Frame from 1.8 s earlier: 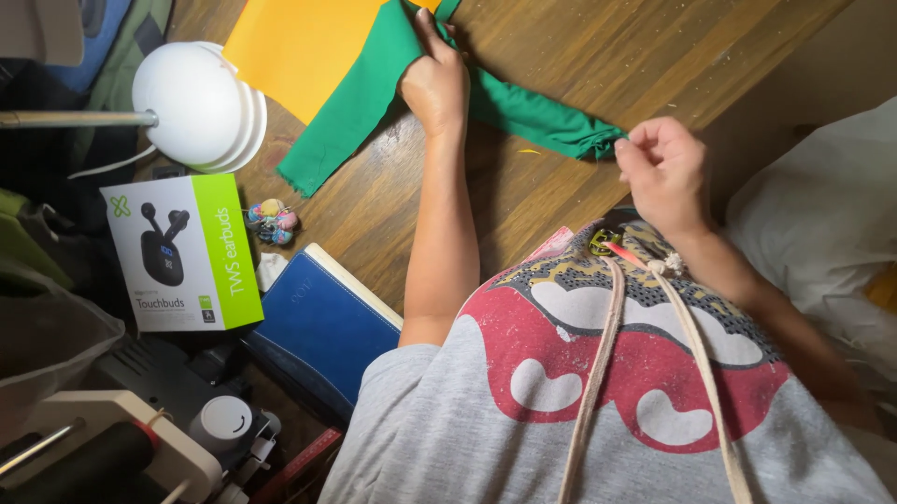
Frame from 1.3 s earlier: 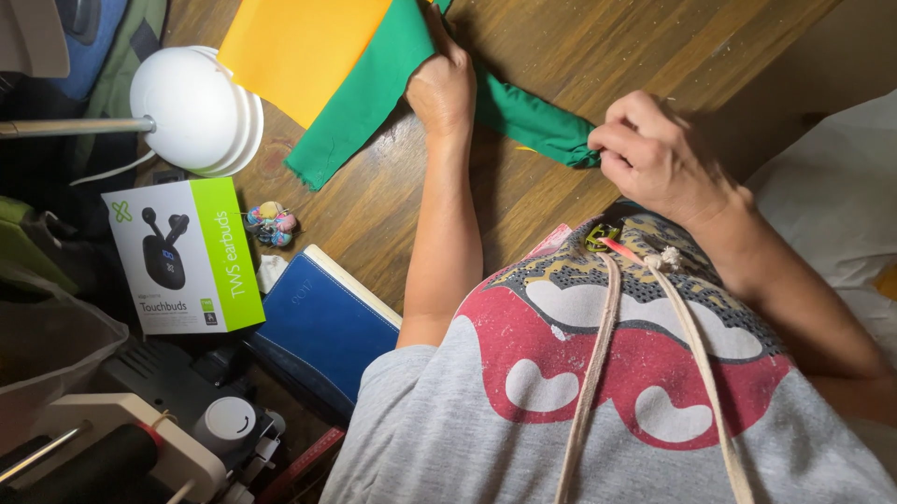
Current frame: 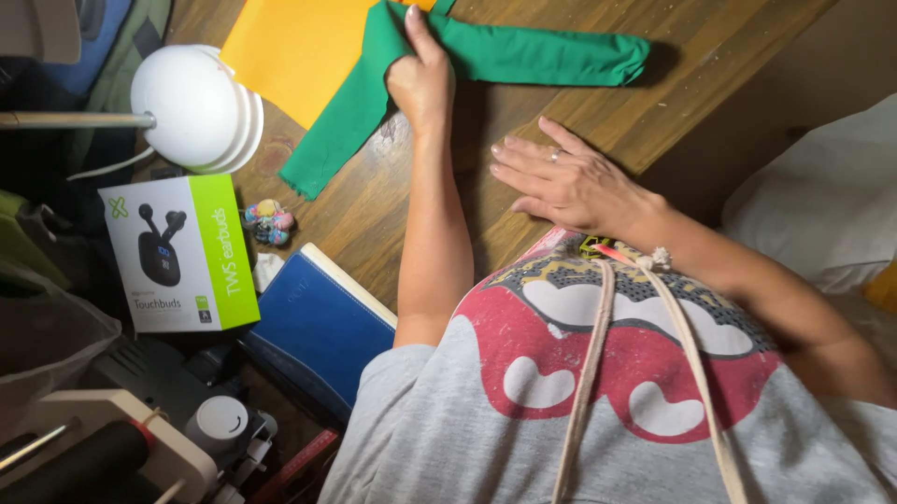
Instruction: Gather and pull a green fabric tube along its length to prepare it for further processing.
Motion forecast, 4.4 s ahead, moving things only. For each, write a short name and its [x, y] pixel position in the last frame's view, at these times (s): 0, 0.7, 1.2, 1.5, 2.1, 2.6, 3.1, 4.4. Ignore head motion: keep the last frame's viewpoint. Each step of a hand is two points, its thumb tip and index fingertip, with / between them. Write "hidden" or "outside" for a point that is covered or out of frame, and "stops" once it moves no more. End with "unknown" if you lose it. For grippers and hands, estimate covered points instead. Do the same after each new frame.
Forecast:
green fabric tube: [455, 50] [458, 63] [457, 65] [449, 71] [452, 62] [503, 49] [533, 67] [529, 67]
left hand: [412, 15]/[410, 31] [409, 25]/[413, 55] [405, 28]/[407, 56] [395, 28]/[396, 52] [412, 51]/[433, 95] [535, 58]/[524, 87] [569, 64]/[553, 88] [561, 70]/[553, 57]
right hand: [522, 205]/[504, 168] [630, 76]/[630, 83] [621, 82]/[624, 80] [618, 78]/[622, 68] [665, 49]/[662, 51] [564, 77]/[569, 58] [573, 73]/[585, 62] [578, 89]/[576, 84]

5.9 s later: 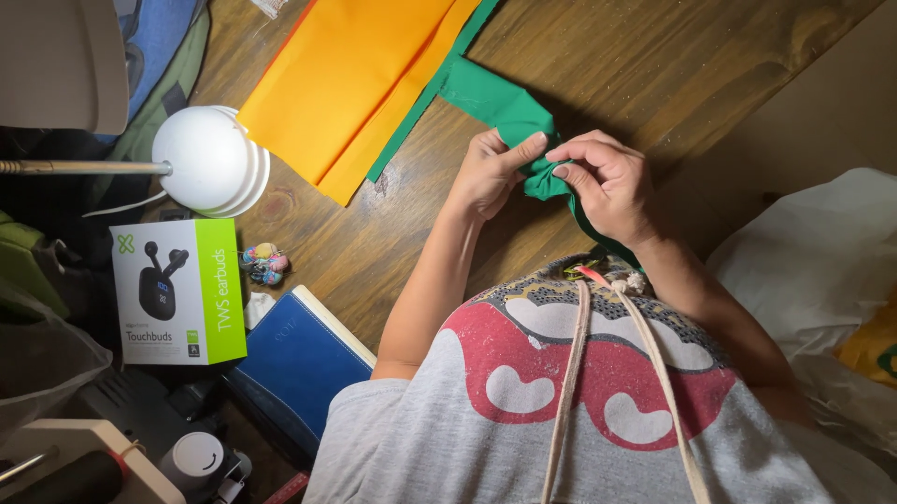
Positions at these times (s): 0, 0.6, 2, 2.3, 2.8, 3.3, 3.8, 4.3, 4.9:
green fabric tube: [540, 161] [538, 144] [534, 146] [495, 137] [464, 130] [455, 124] [439, 123] [440, 123] [436, 133]
left hand: [548, 138]/[547, 136] [545, 141]/[546, 149] [526, 124]/[516, 116] [464, 105]/[437, 131] [417, 99]/[410, 116] [418, 106]/[409, 119] [381, 105]/[382, 113] [400, 107]/[396, 129] [399, 107]/[396, 130]
right hand: [554, 160]/[551, 157] [554, 150]/[551, 138] [554, 147]/[576, 123] [547, 166]/[561, 160] [582, 169]/[607, 173] [581, 133]/[582, 138] [633, 132]/[630, 140] [538, 134]/[536, 122] [547, 196]/[545, 184]

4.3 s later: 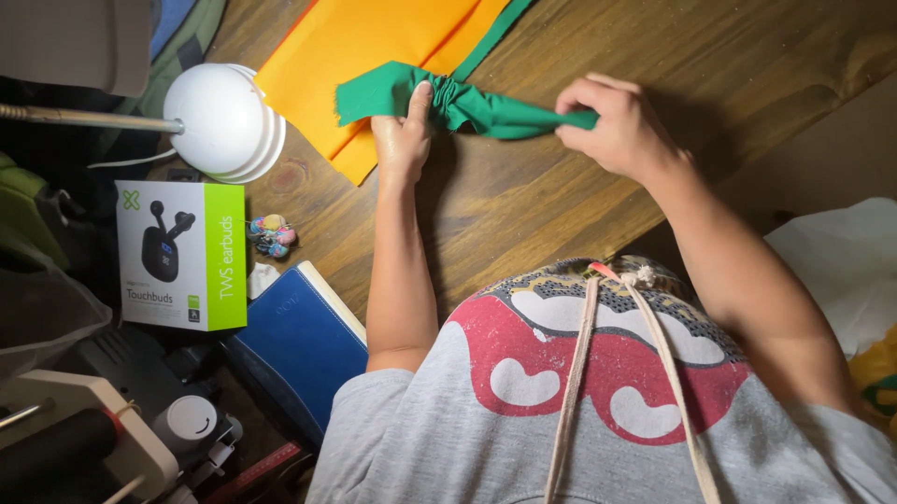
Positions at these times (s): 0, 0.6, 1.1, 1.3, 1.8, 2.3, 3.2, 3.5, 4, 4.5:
green fabric tube: [465, 106] [460, 117] [463, 116] [455, 113] [472, 122] [469, 121] [461, 125] [465, 129] [475, 124] [483, 119]
left hand: [425, 85]/[419, 107] [425, 85]/[419, 109] [427, 82]/[406, 129] [412, 79]/[408, 112] [427, 84]/[408, 135] [425, 83]/[406, 138] [400, 81]/[410, 131] [391, 80]/[394, 131] [392, 83]/[394, 121] [401, 85]/[396, 132]
right hand: [565, 130]/[564, 118] [566, 194]/[565, 182] [571, 184]/[583, 198] [586, 184]/[600, 197] [592, 176]/[584, 150] [566, 160]/[593, 165] [586, 200]/[577, 185] [610, 218]/[618, 214] [605, 151]/[618, 161] [642, 129]/[638, 136]

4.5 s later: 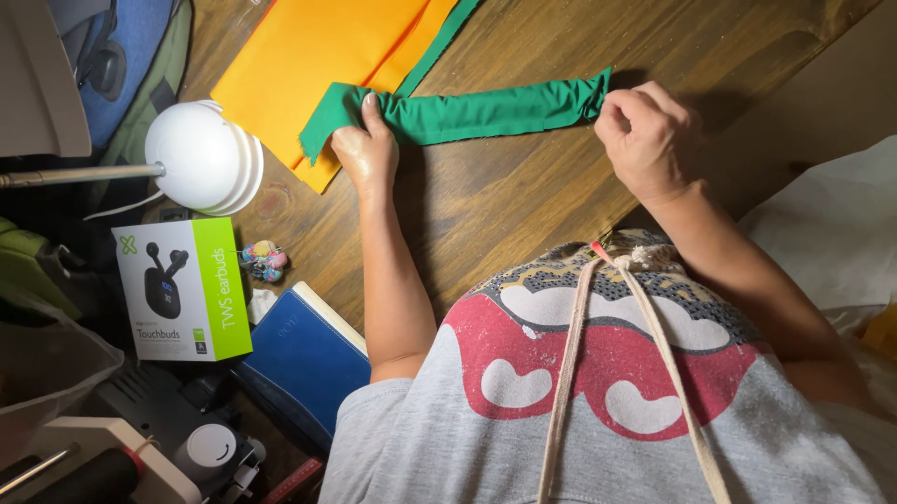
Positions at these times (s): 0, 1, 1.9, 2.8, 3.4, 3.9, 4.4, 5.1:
green fabric tube: [451, 118] [465, 104] [455, 148] [490, 144] [498, 170] [522, 187] [518, 164] [508, 176]
left hand: [368, 95]/[371, 144] [365, 96]/[369, 153] [371, 89]/[368, 97] [464, 102]/[459, 118] [500, 127]/[494, 124] [525, 145]/[519, 157] [521, 134]/[513, 124] [502, 130]/[497, 119]
right hand: [615, 103]/[612, 111] [655, 65]/[654, 80] [581, 215]/[595, 198] [504, 148]/[498, 128] [497, 153]/[510, 150] [510, 159]/[510, 132] [532, 140]/[527, 115] [509, 158]/[505, 151]

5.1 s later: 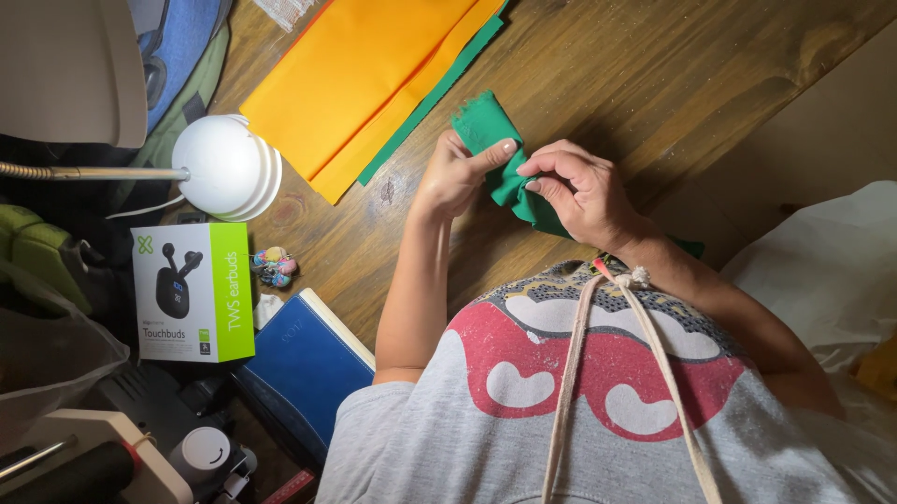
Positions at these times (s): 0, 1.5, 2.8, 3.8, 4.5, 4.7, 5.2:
green fabric tube: [521, 193] [530, 193] [551, 196] [502, 189] [496, 166] [501, 163] [556, 136]
left hand: [516, 152]/[512, 141] [517, 137]/[510, 131] [501, 134]/[494, 140] [406, 122]/[410, 126] [373, 130]/[375, 137] [383, 136]/[383, 144] [430, 155]/[425, 162]
right hand: [525, 174]/[522, 168] [533, 164]/[527, 155] [541, 164]/[547, 140] [551, 194]/[560, 194] [567, 206]/[584, 167] [623, 167]/[606, 154] [663, 103]/[688, 97]

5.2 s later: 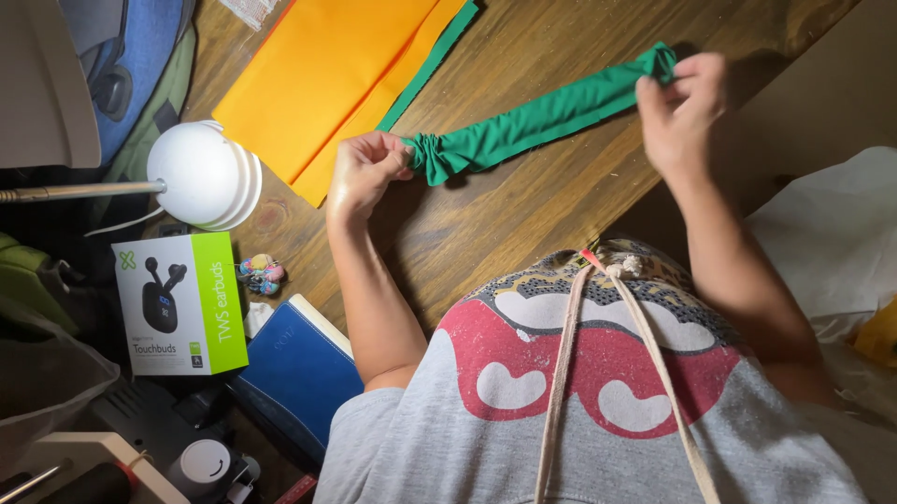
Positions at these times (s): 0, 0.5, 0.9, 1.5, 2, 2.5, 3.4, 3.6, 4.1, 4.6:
green fabric tube: [540, 120] [542, 102] [539, 87] [528, 72] [533, 86] [465, 140] [500, 164] [490, 180] [488, 137] [488, 137]
left hand: [412, 148]/[406, 155] [423, 147]/[415, 155] [422, 147]/[414, 157] [424, 137]/[415, 147] [406, 127]/[402, 130] [334, 113]/[334, 115] [354, 122]/[354, 125] [343, 124]/[342, 127] [327, 127]/[324, 135] [333, 124]/[333, 134]
right hand: [647, 79]/[673, 71] [660, 37]/[663, 34] [663, 18]/[653, 3] [645, 8]/[636, 6] [676, 13]/[681, 22] [587, 172]/[585, 154] [627, 199]/[644, 179] [618, 233]/[638, 205] [656, 131]/[677, 98] [603, 121]/[609, 112]

